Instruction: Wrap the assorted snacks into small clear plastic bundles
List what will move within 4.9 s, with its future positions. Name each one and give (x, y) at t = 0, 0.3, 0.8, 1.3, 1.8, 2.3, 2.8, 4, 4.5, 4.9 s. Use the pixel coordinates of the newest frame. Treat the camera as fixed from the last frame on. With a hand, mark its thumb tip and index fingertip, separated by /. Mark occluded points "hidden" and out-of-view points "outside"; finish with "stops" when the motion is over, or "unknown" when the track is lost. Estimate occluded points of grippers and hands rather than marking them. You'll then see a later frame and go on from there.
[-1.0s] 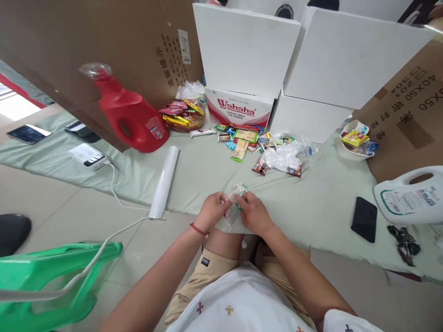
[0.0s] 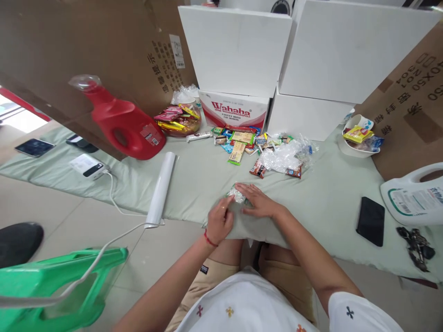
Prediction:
green snack bundle in clear plastic: (237, 195) (239, 196) (263, 209) (331, 177) hidden hidden hidden hidden hidden hidden
clear plastic wrap sheet: hidden hidden hidden hidden hidden (277, 161) (266, 199) (258, 203) (263, 209) (269, 213)
left hand: (232, 209)/(239, 194) (241, 204)/(246, 188) (263, 207)/(263, 205) (236, 211)/(240, 210) (235, 216)/(242, 213) (237, 215)/(241, 213) (266, 202)/(265, 205) (244, 198)/(237, 199) (263, 212)/(258, 216) (263, 218)/(262, 224)
right hand: (241, 207)/(232, 188) (246, 201)/(238, 182) (266, 213)/(264, 203) (341, 169)/(342, 174) (318, 150)/(316, 151) (272, 161)/(275, 162) (272, 203)/(272, 205) (279, 206)/(277, 212) (267, 228)/(259, 227) (283, 209)/(278, 205)

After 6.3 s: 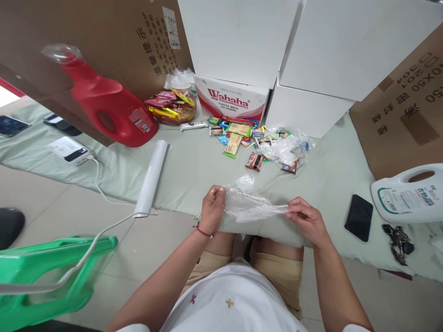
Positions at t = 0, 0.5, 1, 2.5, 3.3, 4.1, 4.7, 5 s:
clear plastic wrap sheet: (252, 207) (243, 208) (244, 211) (240, 201) (239, 209) (251, 215) (253, 207) (246, 208)
left hand: (224, 187)/(224, 195) (218, 185)/(214, 194) (216, 186)/(212, 195) (226, 213)/(227, 222) (198, 203)/(204, 212) (223, 204)/(225, 190) (214, 191)/(216, 187) (218, 193)/(224, 182)
right hand: (285, 214)/(284, 214) (266, 204)/(273, 192) (262, 209)/(256, 199) (250, 242)/(240, 236) (274, 203)/(272, 206) (292, 203)/(284, 202) (287, 170)/(284, 169) (253, 163)/(247, 162)

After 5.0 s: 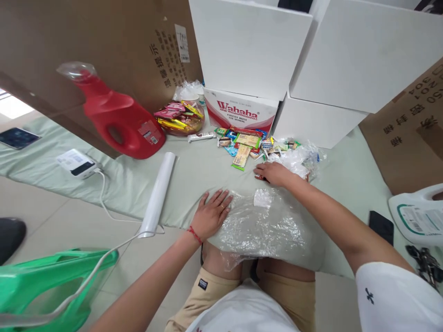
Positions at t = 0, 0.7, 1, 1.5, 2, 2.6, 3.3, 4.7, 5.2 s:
clear plastic wrap sheet: (262, 226) (262, 226) (262, 226) (262, 226) (262, 226) (262, 226) (261, 229) (255, 218) (250, 218)
red-brown snack packet: (260, 173) (220, 145) (246, 205) (255, 218) (255, 218) (255, 218) (255, 218) hidden hidden
small brown and white snack packet: (224, 142) (218, 139) (245, 207) hidden hidden hidden hidden hidden hidden
white cracker packet with blue lettering: (267, 145) (267, 145) (267, 145) (267, 145) (267, 147) (256, 218) (256, 218) (254, 214) (252, 215)
left hand: (229, 209)/(235, 197) (227, 209)/(233, 197) (227, 209)/(233, 197) (227, 208)/(233, 196) (227, 207)/(232, 195) (227, 193)/(230, 182) (240, 211)/(244, 213) (245, 230)/(258, 221) (246, 230)/(251, 228)
right hand: (263, 176)/(258, 175) (223, 147)/(222, 138) (249, 212)/(240, 196) (254, 191)/(252, 185) (270, 147)/(269, 145) (255, 202)/(254, 196) (270, 205)/(267, 208) (265, 213)/(262, 216) (261, 211)/(259, 214)

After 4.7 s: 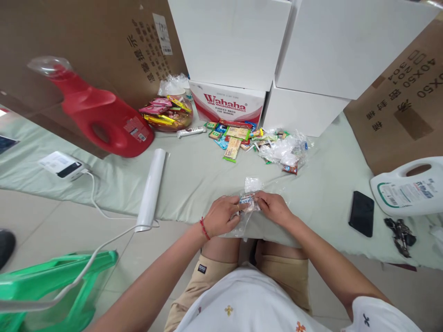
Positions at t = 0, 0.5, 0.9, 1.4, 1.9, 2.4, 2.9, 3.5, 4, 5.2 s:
clear plastic wrap sheet: (248, 206) (244, 206) (246, 204) (253, 204) (262, 204) (245, 204) (247, 205) (255, 202) (262, 203) (229, 208)
white cracker packet with blue lettering: (246, 202) (244, 202) (244, 204) (249, 206) (249, 207) (247, 204) (248, 205) (252, 203) (253, 202) (228, 208)
left hand: (238, 216)/(251, 208) (239, 216)/(244, 214) (234, 199)/(240, 188) (240, 204)/(252, 197) (236, 202)/(252, 197) (221, 194)/(225, 183) (228, 198)/(230, 200) (246, 196)/(248, 200) (250, 211)/(258, 196) (225, 205)/(233, 196)
right hand: (256, 199)/(254, 203) (253, 198)/(251, 201) (250, 198)/(252, 202) (267, 197)/(257, 190) (294, 210)/(287, 195) (265, 200)/(264, 200) (265, 196)/(259, 187) (243, 208)/(238, 196) (274, 195)/(273, 195) (230, 216)/(230, 202)

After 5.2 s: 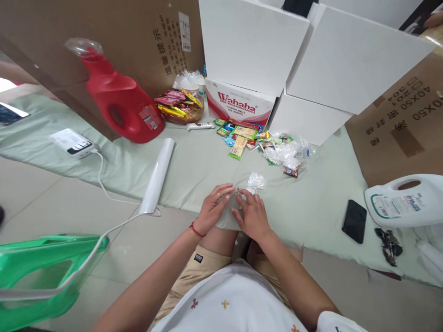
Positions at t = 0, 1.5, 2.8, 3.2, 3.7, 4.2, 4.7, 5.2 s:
clear plastic wrap sheet: (237, 196) (319, 192) (347, 135) stops
clear plastic wrap sheet: (257, 182) (257, 182) (263, 210) (264, 203) (266, 196) (266, 200) (264, 203) (272, 218)
white cracker packet with blue lettering: (237, 196) (319, 192) (347, 135) stops
left hand: (229, 197)/(236, 190) (238, 195)/(240, 197) (259, 214)/(269, 209) (264, 210)/(262, 213) (243, 190)/(244, 197) (257, 189)/(253, 199) (249, 185)/(246, 197) (267, 197)/(258, 206)
right hand: (232, 209)/(232, 196) (319, 191)/(322, 193) (271, 202)/(265, 204) (270, 200)/(269, 204) (283, 198)/(280, 203) (287, 199)/(283, 196) (287, 206)/(284, 204) (292, 209)/(291, 215)

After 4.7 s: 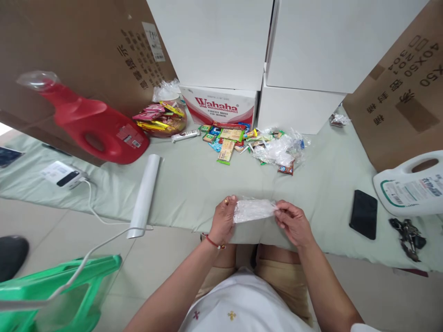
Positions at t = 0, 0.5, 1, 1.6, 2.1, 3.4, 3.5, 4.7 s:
clear plastic wrap sheet: (254, 210) (264, 226) (251, 209) (256, 213) (251, 201) (244, 202) (245, 200) (251, 187)
left hand: (234, 194)/(235, 206) (255, 204)/(249, 214) (244, 194)/(242, 202) (260, 240)/(247, 220) (251, 215)/(250, 220) (200, 203)/(202, 208) (204, 210)/(207, 217) (214, 173)/(217, 179)
right hand: (278, 211)/(276, 208) (286, 213)/(286, 219) (248, 235)/(246, 221) (261, 210)/(259, 210) (275, 212)/(265, 202) (273, 211)/(274, 212) (272, 211)/(274, 212) (293, 192)/(297, 197)

